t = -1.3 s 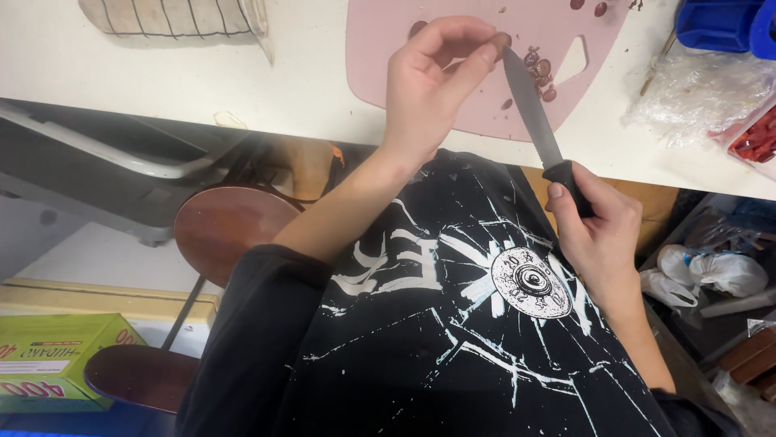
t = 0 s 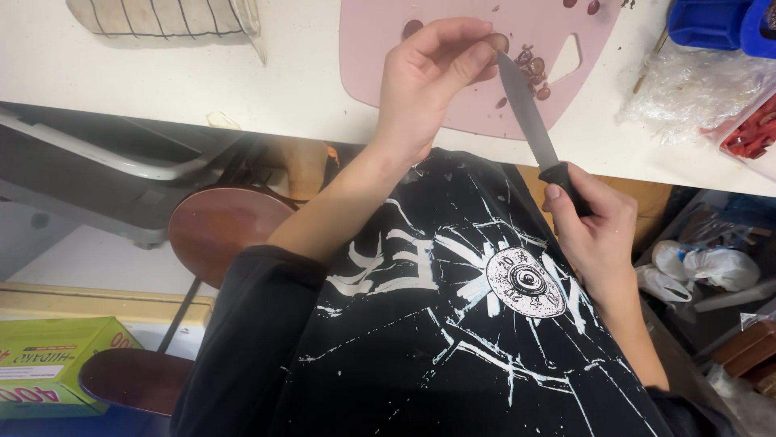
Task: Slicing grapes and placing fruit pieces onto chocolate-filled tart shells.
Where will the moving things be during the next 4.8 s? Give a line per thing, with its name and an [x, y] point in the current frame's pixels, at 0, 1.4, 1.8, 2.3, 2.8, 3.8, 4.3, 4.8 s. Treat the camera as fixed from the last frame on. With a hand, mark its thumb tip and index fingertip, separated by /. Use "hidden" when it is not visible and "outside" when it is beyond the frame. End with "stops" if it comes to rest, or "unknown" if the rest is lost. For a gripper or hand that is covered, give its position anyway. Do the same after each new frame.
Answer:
black-handled knife: [541, 143] [527, 157] [595, 147] [623, 114] [675, 78] [690, 121] [660, 97] [596, 176]
round grape slice: [497, 44] [498, 58] [489, 53] [522, 79] [566, 122] [549, 115] [558, 154] [544, 91]
left hand: [482, 53]/[489, 30] [482, 68]/[489, 43] [471, 59]/[479, 35] [497, 82]/[500, 56] [484, 85]/[493, 62] [528, 116]/[550, 113] [549, 169]/[567, 133] [522, 115]/[530, 83]
right hand: [551, 185]/[548, 171] [543, 194]/[522, 182] [591, 196]/[576, 176] [577, 162]/[574, 160] [577, 127]/[611, 104] [583, 161]/[619, 149] [564, 152]/[579, 145] [599, 223]/[594, 215]

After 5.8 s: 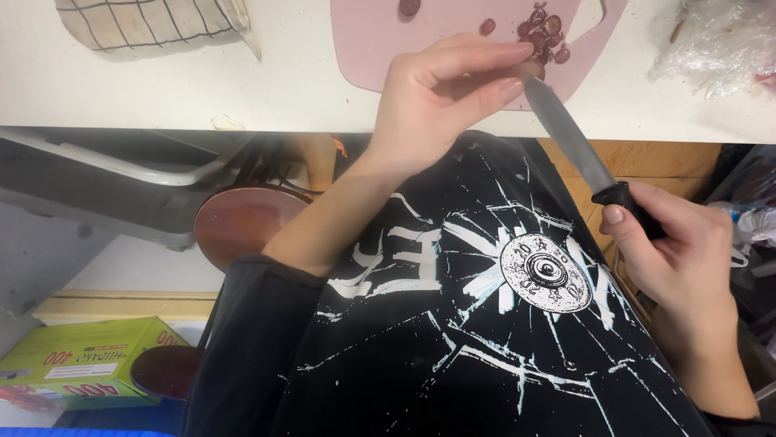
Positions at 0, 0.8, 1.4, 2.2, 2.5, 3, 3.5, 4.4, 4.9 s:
black-handled knife: [589, 166] [573, 119] [622, 36] [539, 82] [539, 82] [539, 82] [539, 82] [457, 113] [451, 88]
round grape slice: [529, 70] [475, 34] [555, 79] [621, 120] outside outside outside hidden hidden
dark red grape: [409, 6] [409, 6] [409, 6] [409, 6] [409, 6] [409, 6] [409, 6] [293, 55] [303, 64]
left hand: [510, 91]/[520, 58] [463, 47]/[464, 15] [537, 83]/[548, 67] [614, 124]/[615, 112] [594, 122]/[593, 111] [558, 122]/[561, 110] [564, 122]/[566, 111] [301, 62]/[292, 44] [307, 66]/[303, 58]
right hand: [611, 205]/[614, 201] [579, 159]/[585, 146] [570, 95]/[571, 92] [629, 138]/[623, 116] outside outside outside [489, 129]/[496, 111] [484, 106]/[488, 88]

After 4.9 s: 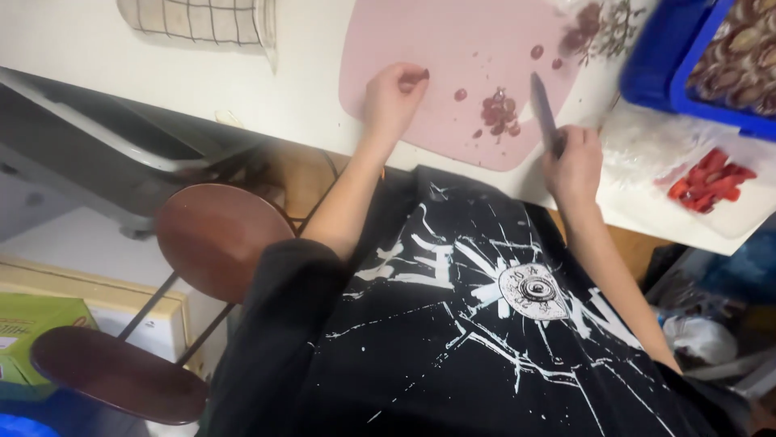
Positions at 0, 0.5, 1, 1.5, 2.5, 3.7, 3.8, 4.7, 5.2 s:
black-handled knife: [547, 124] [495, 122] [468, 122] [462, 122] [443, 123] [441, 129] [450, 150] [333, 101] [333, 101]
dark red grape: [418, 76] [421, 79] [426, 77] [428, 78] [433, 75] [433, 73] [430, 73] [565, 137] [619, 194]
left hand: [422, 79]/[419, 72] [423, 88]/[414, 71] [424, 92]/[417, 78] [424, 95]/[418, 76] [424, 91]/[419, 77] [423, 87]/[420, 77] [421, 86]/[417, 73] [506, 141]/[515, 130] [555, 204]/[567, 195]
right hand: [552, 149]/[559, 135] [499, 143]/[500, 131] [465, 161]/[463, 139] [457, 149]/[455, 153] [454, 141]/[447, 153] [454, 145]/[447, 159] [463, 162]/[458, 174] [530, 149]/[506, 152] [553, 203]/[549, 193]

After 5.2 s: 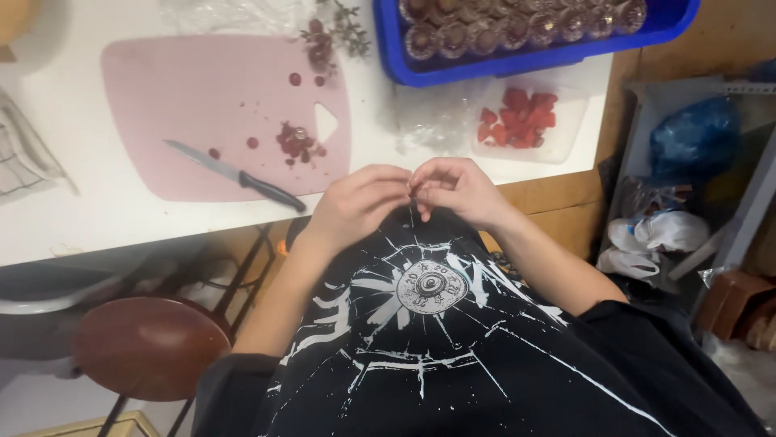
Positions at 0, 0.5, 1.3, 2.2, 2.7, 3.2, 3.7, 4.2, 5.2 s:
black-handled knife: [235, 175] [235, 175] [235, 175] [235, 175] [235, 175] [235, 175] [235, 175] [140, 216] [101, 160]
dark red grape: [411, 191] [511, 66] [519, 36] hidden hidden hidden hidden hidden hidden
dark red grape: hidden hidden hidden hidden hidden hidden [234, 123] [195, 182] [208, 141]
left hand: [406, 203]/[407, 192] [374, 175]/[369, 165] [360, 176]/[357, 165] [354, 173]/[351, 163] [273, 78]/[262, 61] [282, 85]/[280, 71] [258, 119]/[233, 96] [205, 186]/[183, 171] [206, 148]/[191, 134]
right hand: [421, 193]/[415, 185] [517, 66]/[515, 59] [522, 40]/[525, 37] [529, 44]/[540, 36] [433, 138]/[433, 138] [295, 83]/[281, 99] [303, 78]/[300, 73] [293, 194]/[295, 173] [267, 190]/[261, 161]

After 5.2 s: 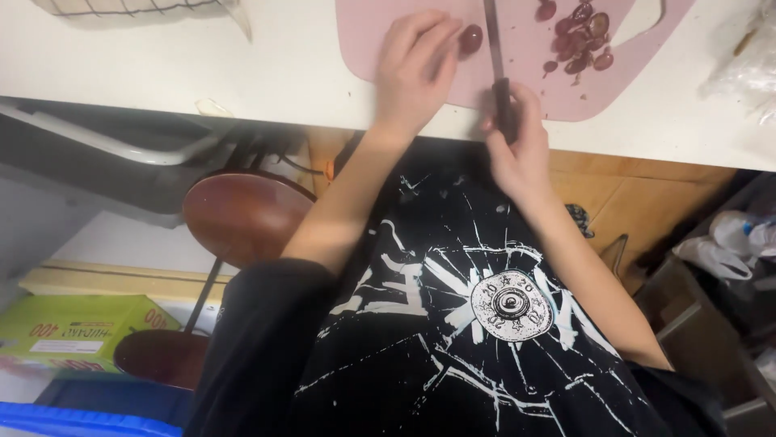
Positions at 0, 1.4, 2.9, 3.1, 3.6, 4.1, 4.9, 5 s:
black-handled knife: [500, 73] [472, 73] [501, 89] [500, 90] [491, 73] [494, 94] [486, 81] [485, 72]
dark red grape: [469, 39] [457, 36] [479, 19] [478, 20] [476, 20] [470, 17] stops
left hand: [453, 47]/[456, 22] [451, 51]/[445, 33] [473, 37]/[470, 15] [472, 38]/[468, 17] [472, 37]/[467, 16] [467, 33]/[461, 17] stops
right hand: [493, 128]/[507, 87] [484, 98]/[479, 117] [509, 122]/[497, 115] [508, 123]/[496, 119] [500, 107]/[498, 96] [507, 129]/[493, 126] [496, 114]/[488, 109] [496, 104]/[491, 95]

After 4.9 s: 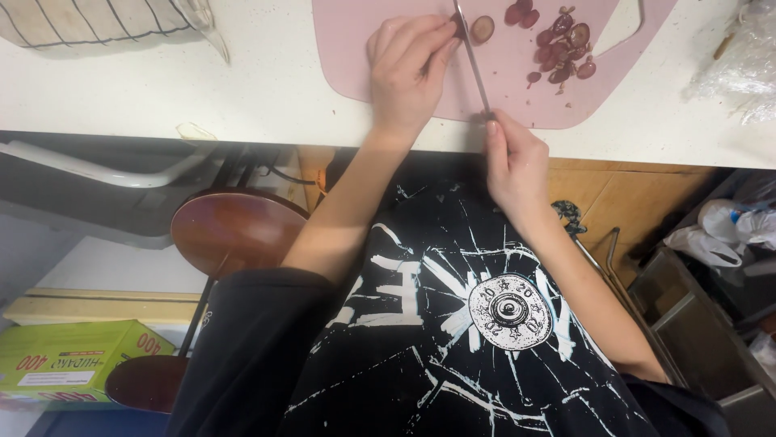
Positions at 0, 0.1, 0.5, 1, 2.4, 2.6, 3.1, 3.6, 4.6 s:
black-handled knife: [481, 90] [479, 81] [495, 127] [478, 102] [461, 79] [458, 68] [468, 98] [484, 112] [512, 91]
dark red grape: [458, 25] [459, 26] [456, 34] [443, 26] [429, 20] [427, 20] [426, 21] [441, 31] [693, 180]
left hand: [456, 41]/[450, 26] [456, 43]/[452, 27] [458, 45]/[450, 22] [451, 39]/[441, 39] [429, 34]/[423, 11] [428, 33]/[422, 10] [419, 29]/[420, 3] [446, 43]/[434, 19] [678, 198]/[719, 179]
right hand: [492, 122]/[484, 117] [492, 112]/[487, 102] [507, 161]/[500, 153] [493, 137]/[478, 135] [480, 117]/[475, 105] [474, 104]/[468, 93] [486, 127]/[479, 120] [513, 144]/[523, 116] [685, 176]/[686, 162]

